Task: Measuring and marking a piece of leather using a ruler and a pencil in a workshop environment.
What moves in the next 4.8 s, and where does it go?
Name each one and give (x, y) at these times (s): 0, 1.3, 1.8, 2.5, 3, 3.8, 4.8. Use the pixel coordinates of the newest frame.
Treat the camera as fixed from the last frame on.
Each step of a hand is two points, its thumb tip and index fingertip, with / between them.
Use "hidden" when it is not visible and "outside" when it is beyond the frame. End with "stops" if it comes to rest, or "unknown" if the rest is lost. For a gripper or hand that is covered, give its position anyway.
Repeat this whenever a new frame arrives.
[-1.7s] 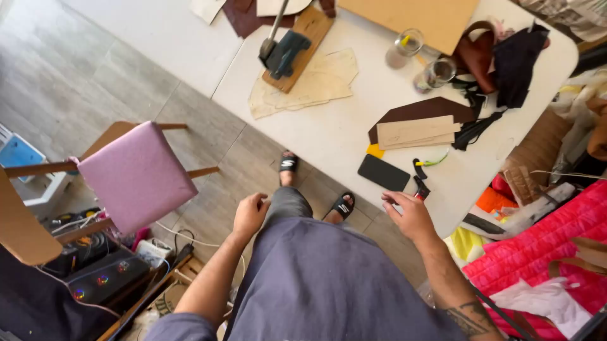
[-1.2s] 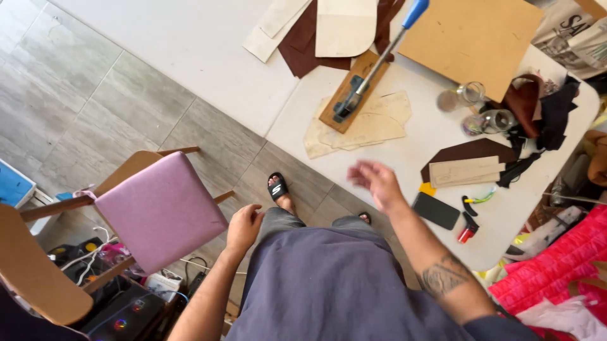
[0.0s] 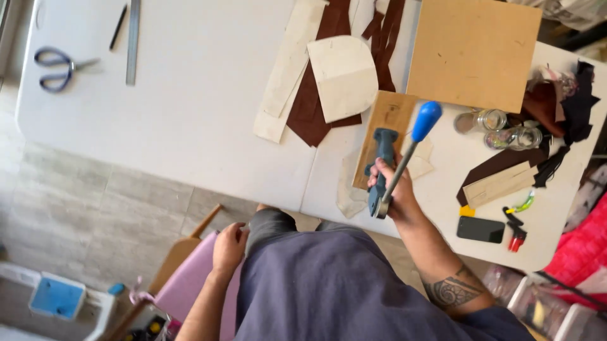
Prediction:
hand press with blue lever on wooden base: (383, 156) (200, 87) stops
rounded cream pattern template: (342, 78) (337, 70) (370, 108) (407, 178) stops
long cardboard pattern strips: (287, 68) (287, 68) (287, 68) (290, 52) (290, 51) (330, 129) (387, 169)
rounded brown leather piece: hidden hidden hidden hidden hidden (307, 111) (292, 104)
left hand: (248, 230)/(245, 225) (171, 212)/(173, 209) (212, 210)/(212, 208) (291, 101)/(269, 77) (275, 95)/(268, 77) (312, 161)/(321, 156) (293, 113)/(279, 98)
right hand: (376, 161)/(383, 144) (346, 99)/(367, 109) (390, 136)/(397, 134) (378, 241)/(384, 239) (380, 292)/(380, 293) (372, 164)/(355, 160) (364, 257)/(369, 255)

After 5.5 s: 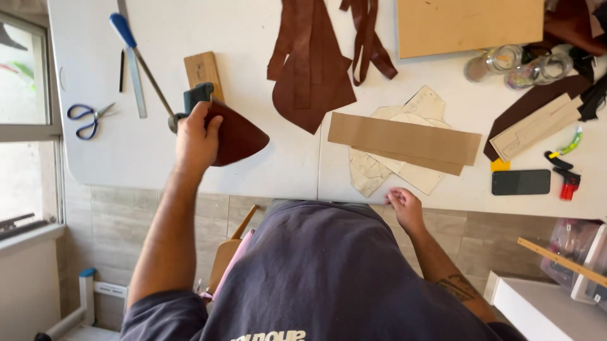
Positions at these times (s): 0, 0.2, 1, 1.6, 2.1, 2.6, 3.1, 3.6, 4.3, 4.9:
rounded brown leather piece: (232, 135) (229, 127) (270, 154) (228, 175) (267, 151) (265, 132) stops
rounded brown leather piece: (308, 106) (308, 106) (308, 106) (295, 87) (343, 158) (287, 159) (293, 157) (289, 157) (261, 169) (264, 164)
left hand: (220, 117)/(215, 112) (212, 147)/(210, 143) (277, 185)/(280, 180) (219, 193)/(216, 190) (251, 158)/(249, 151) (242, 181)/(233, 169) (272, 167)/(265, 145) (268, 161)/(264, 156) (288, 199)/(292, 189) (261, 158)/(259, 154)
right hand: (390, 195)/(390, 190) (382, 184)/(381, 179) (341, 175)/(343, 171) (292, 114)/(295, 115) (357, 154)/(361, 150) (253, 214)/(256, 204) (323, 169)/(334, 161) (318, 163)/(325, 157) (308, 198)/(299, 180) (288, 159)/(288, 155)

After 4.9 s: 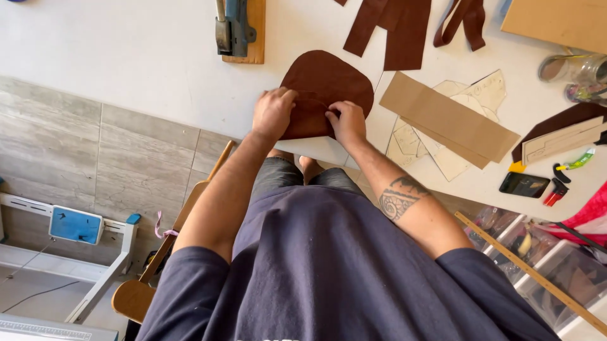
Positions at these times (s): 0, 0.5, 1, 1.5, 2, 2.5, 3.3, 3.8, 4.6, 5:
rounded brown leather piece: (307, 116) (312, 113) (317, 114) (421, 156) (516, 266) (576, 308) (547, 282) (560, 281) (573, 271) (575, 272)
left hand: (295, 102)/(295, 97) (300, 99)/(296, 92) (297, 102)/(292, 99) (345, 132)/(344, 125) (412, 222)/(422, 188) (487, 228)/(487, 215) (488, 224)/(491, 197) (494, 223)/(479, 203) (481, 201)/(459, 199) (477, 196)/(457, 192)
right hand: (329, 112)/(329, 108) (336, 129)/(342, 128) (337, 122)/(342, 120) (477, 168)/(471, 104) (504, 217)/(524, 201) (585, 239)/(572, 210) (564, 208)/(564, 191) (568, 203)/(571, 190) (583, 210)/(593, 197) (569, 211)/(601, 194)

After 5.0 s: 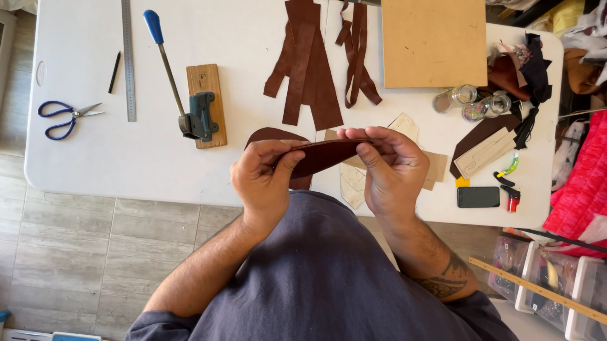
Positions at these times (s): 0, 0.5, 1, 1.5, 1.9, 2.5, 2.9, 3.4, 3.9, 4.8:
rounded brown leather piece: (324, 155) (321, 158) (320, 176) (334, 203) (338, 224) (281, 213) (177, 208) (148, 207) (132, 173) (130, 158)
wooden chair with pink cushion: hidden hidden hidden (191, 297) (191, 297) (191, 297) (191, 297) (191, 297) (191, 297) (236, 273)
left hand: (300, 149)/(286, 148) (294, 150)/(281, 148) (318, 169)/(305, 170) (330, 195)/(322, 191) (334, 220)/(324, 200) (243, 219)/(237, 205) (143, 214)/(136, 200) (117, 210)/(114, 203) (112, 159)/(114, 155) (247, 231)/(249, 231)
right hand: (355, 144)/(366, 129) (357, 143)/(366, 130) (325, 172)/(329, 149) (333, 200)/(337, 188) (348, 217)/(346, 211) (306, 198)/(312, 193) (202, 183)/(209, 180) (172, 186)/(176, 187) (150, 162)/(158, 162) (147, 143)/(154, 145)

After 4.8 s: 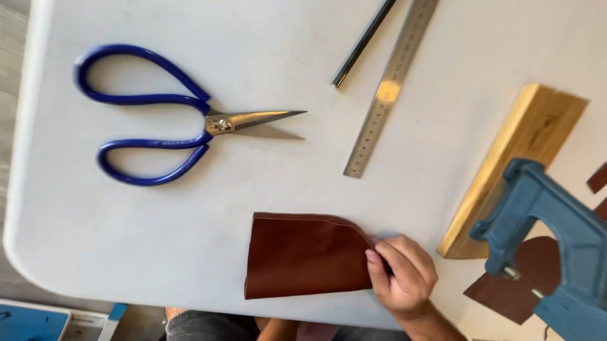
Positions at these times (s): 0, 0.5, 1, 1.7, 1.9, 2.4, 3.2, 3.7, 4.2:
rounded brown leather piece: (308, 256) (318, 250) (325, 252) (327, 291) (324, 283) (320, 269) (313, 281) (317, 278) (311, 274)
wooden chair with pink cushion: (318, 332) (275, 315) stops
left hand: (325, 263)/(325, 262) (303, 244)/(303, 243) (278, 281)/(278, 279) outside (302, 304)/(293, 287) (285, 280)/(284, 258) (296, 283)/(284, 255) (292, 263)/(292, 237) (272, 227)/(265, 229)
right hand: (371, 250)/(374, 246) (381, 248)/(383, 243) (384, 253)/(386, 242) (369, 318)/(377, 310) (346, 308)/(356, 295) (324, 320)/(343, 290) (348, 296)/(352, 269) (362, 297)/(365, 273) (344, 301)/(348, 280)

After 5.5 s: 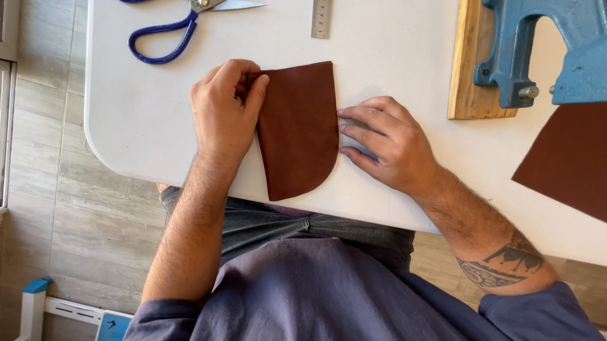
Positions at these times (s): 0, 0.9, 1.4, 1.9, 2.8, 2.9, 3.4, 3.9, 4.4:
left hand: (261, 78)/(256, 78) (304, 71)/(298, 70) (295, 68)/(290, 70) (294, 69)/(288, 69) (298, 61)/(306, 65) (301, 60)/(304, 67) (264, 115)/(279, 104) (295, 176)/(295, 124) (296, 177)/(296, 125)
right hand: (337, 144)/(342, 129) (336, 145)/(342, 126) (337, 145)/(342, 129) (334, 147)/(342, 131) (335, 144)/(343, 133) (334, 148)/(342, 142) (335, 146)/(341, 144) (336, 148)/(335, 148) (336, 147)/(332, 136)

